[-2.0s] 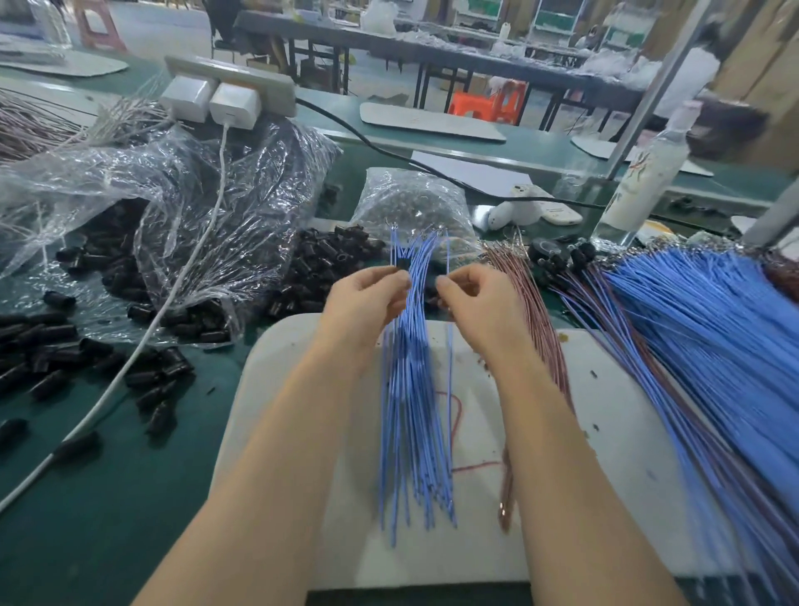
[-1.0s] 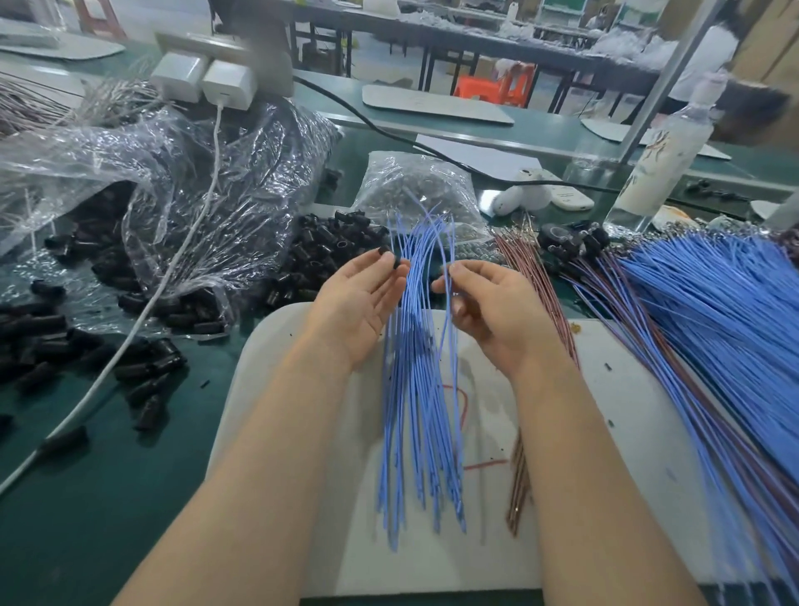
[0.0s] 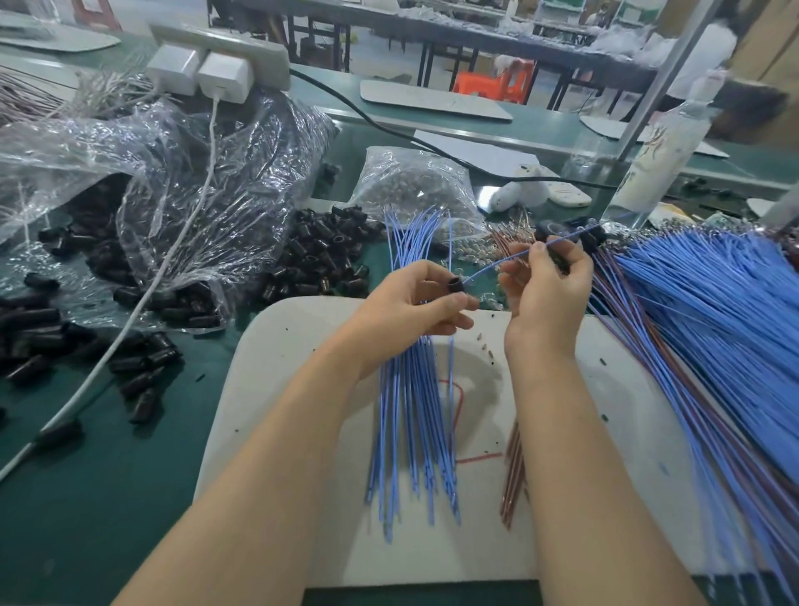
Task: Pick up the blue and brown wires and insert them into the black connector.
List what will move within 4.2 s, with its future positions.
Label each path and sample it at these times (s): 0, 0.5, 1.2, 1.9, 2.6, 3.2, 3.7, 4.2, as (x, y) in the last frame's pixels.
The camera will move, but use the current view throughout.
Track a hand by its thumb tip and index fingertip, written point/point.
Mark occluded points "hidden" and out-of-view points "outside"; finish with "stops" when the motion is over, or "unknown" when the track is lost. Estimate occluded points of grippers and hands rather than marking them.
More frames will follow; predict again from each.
black connector: (456, 285) (430, 271) (411, 268) (417, 280) (386, 251) (411, 270) (424, 279) (445, 265)
blue wire: (518, 255) (511, 237) (539, 240) (464, 244) (477, 254) (501, 243) (494, 243) (488, 237)
left hand: (465, 296)/(459, 290) (435, 280)/(431, 272) (417, 272)/(414, 268) (421, 281)/(422, 276) (389, 258)/(386, 248) (413, 275)/(418, 266) (423, 282)/(428, 271) (448, 270)/(453, 267)
right hand: (538, 244)/(546, 238) (494, 242)/(489, 245) (534, 242)/(550, 232) (428, 271)/(426, 277) (457, 275)/(442, 270) (510, 235)/(512, 237) (483, 244)/(482, 244) (452, 246)/(457, 249)

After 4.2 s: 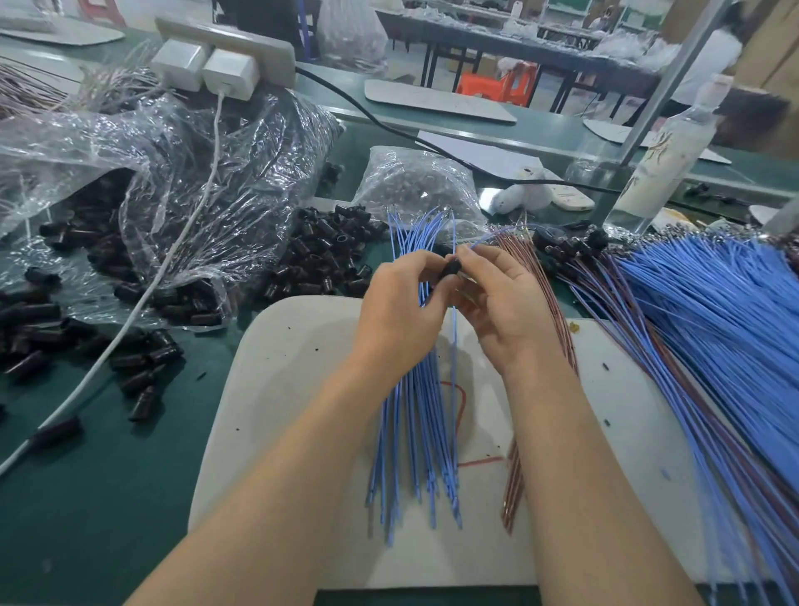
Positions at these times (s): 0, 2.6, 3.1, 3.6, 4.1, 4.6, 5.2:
black connector: (449, 267) hidden hidden (418, 248) (406, 248) (420, 250) (406, 248)
blue wire: (493, 240) (326, 381) (382, 427) (377, 423) (381, 398) (382, 397) (381, 406)
left hand: (452, 273)/(457, 269) (381, 242)/(388, 249) unknown

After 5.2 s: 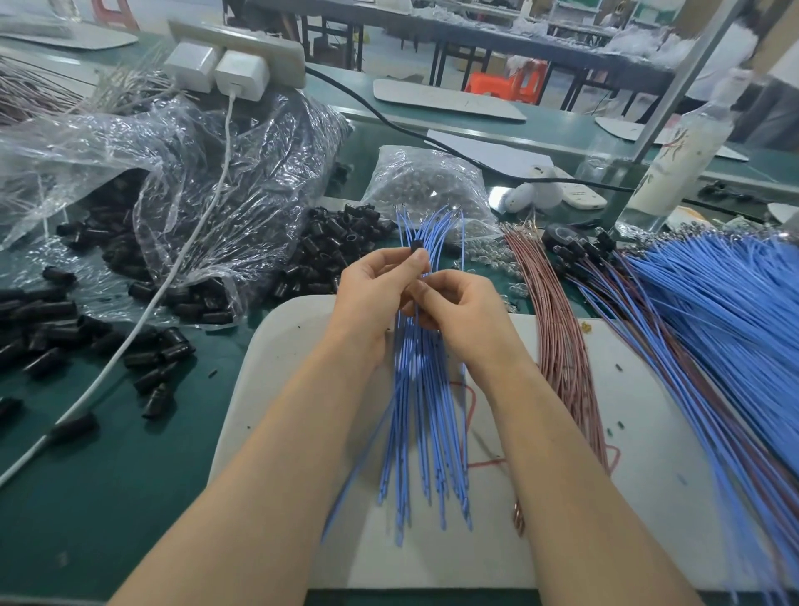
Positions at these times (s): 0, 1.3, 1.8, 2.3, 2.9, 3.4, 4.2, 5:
black connector: (416, 247) (414, 253) (473, 281) (453, 278) (439, 277) stops
blue wire: (390, 406) (381, 410) (409, 425) (388, 416) (391, 402) hidden hidden hidden
brown wire: hidden (538, 339) (566, 242) (580, 215) (569, 216) (570, 218) (554, 223) (558, 229)
left hand: (419, 251)/(419, 257) (415, 248)/(423, 251) (472, 287)/(481, 291) (451, 275)/(454, 275) (439, 280)/(439, 273) stops
right hand: (413, 283)/(404, 293) (549, 257)/(541, 264) (548, 236)/(539, 234) (512, 243)/(505, 243) (505, 243)/(494, 246) (485, 251)/(480, 256) (486, 256)/(473, 256) (477, 249)/(473, 258)

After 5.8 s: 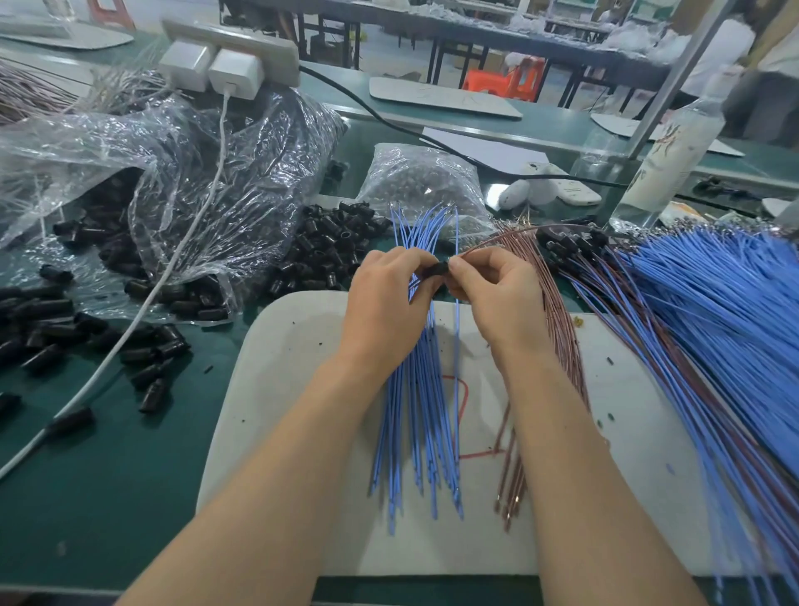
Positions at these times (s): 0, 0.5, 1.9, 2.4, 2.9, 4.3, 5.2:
black connector: (434, 269) (435, 272) (366, 238) (391, 240) (404, 245) (433, 248) (439, 266)
blue wire: hidden hidden (348, 398) (369, 385) (371, 383) (376, 390) hidden
brown wire: (543, 226) (549, 238) (364, 278) (384, 401) (396, 419) (408, 421) (406, 425)
left hand: (431, 273)/(434, 263) (436, 273)/(439, 263) (369, 234)/(381, 247) (394, 238)/(404, 245) (404, 243)/(406, 242) (428, 261)/(439, 241) (438, 284)/(453, 262)
right hand: (451, 259)/(451, 264) (456, 249)/(454, 259) (349, 338)/(363, 335) (349, 330)/(364, 333) (389, 327)/(403, 341) (431, 272)/(428, 274) (444, 286)/(438, 286)

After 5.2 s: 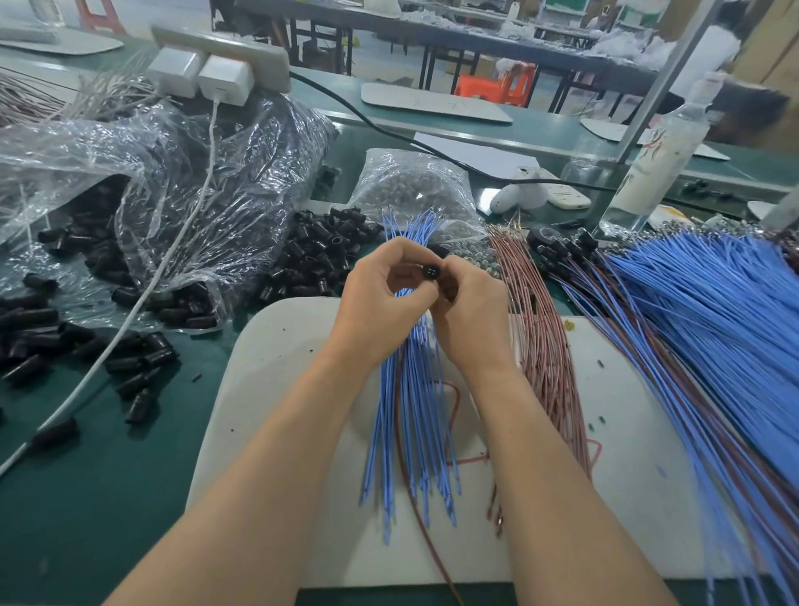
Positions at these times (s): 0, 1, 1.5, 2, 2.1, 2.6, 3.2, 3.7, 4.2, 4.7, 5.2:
black connector: (429, 271) (412, 265) (414, 268) (415, 265) (422, 261) (414, 255) (432, 270) (437, 274) (421, 269) (420, 266) (326, 168)
blue wire: hidden hidden hidden hidden hidden hidden (302, 597) (303, 600) (304, 599) (308, 597) (350, 349)
brown wire: (398, 431) (400, 437) (400, 437) (399, 439) (399, 434) (400, 429) (398, 431) (398, 435) (399, 437) (402, 434) (406, 374)
small metal contact: hidden (486, 297) (458, 257) hidden hidden hidden hidden hidden hidden hidden hidden
left hand: (429, 289)/(444, 268) (413, 276)/(423, 261) (412, 281)/(427, 263) (413, 282)/(414, 270) (413, 279)/(415, 276) (422, 264)/(424, 252) (426, 286)/(441, 263) (429, 290)/(446, 266) (421, 279)/(429, 263) (417, 277)/(425, 259) (346, 168)/(343, 169)
right hand: (436, 291)/(430, 291) (484, 295)/(483, 284) (453, 258)/(446, 253) (415, 256)/(426, 261) (411, 257)/(422, 262) (438, 274)/(419, 265) (441, 280)/(432, 282) (443, 282)/(430, 281) (459, 273)/(441, 264) (462, 272)/(432, 258) (475, 284)/(460, 282)

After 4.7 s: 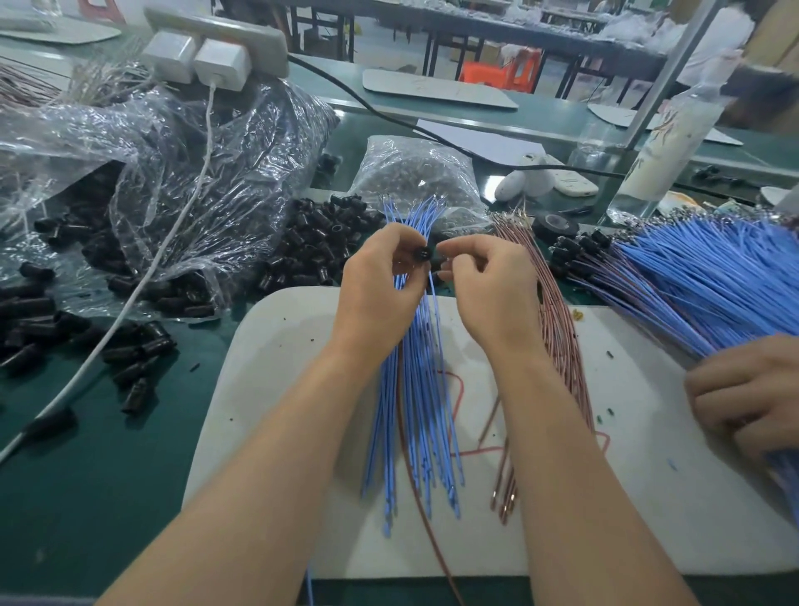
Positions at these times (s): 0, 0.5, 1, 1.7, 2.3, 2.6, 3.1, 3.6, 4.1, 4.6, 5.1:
black connector: (422, 254) (324, 151) (399, 161) (419, 224) (428, 248) (418, 258) (413, 256) (412, 257) (415, 260) stops
blue wire: (310, 587) (350, 339) (184, 379) (235, 360) (231, 350) (238, 335) (234, 334) (230, 329) stops
brown wire: (404, 425) (408, 364) (356, 391) (349, 440) (318, 546) (313, 553) stops
small metal contact: hidden hidden hidden hidden (417, 259) (420, 259) (430, 249) (426, 255) stops
left hand: (419, 265)/(427, 246) (345, 151)/(341, 152) (397, 167)/(409, 159) (415, 231)/(406, 245) (420, 256)/(421, 254) (398, 263)/(413, 257) (405, 258)/(410, 256) (406, 251)/(405, 257) stops
right hand: (466, 260)/(434, 245) (479, 272)/(464, 270) (499, 255)/(484, 244) (468, 227)/(474, 228) (422, 251)/(428, 249) (413, 265)/(419, 252) (433, 250)/(435, 237) (429, 258)/(429, 252) stops

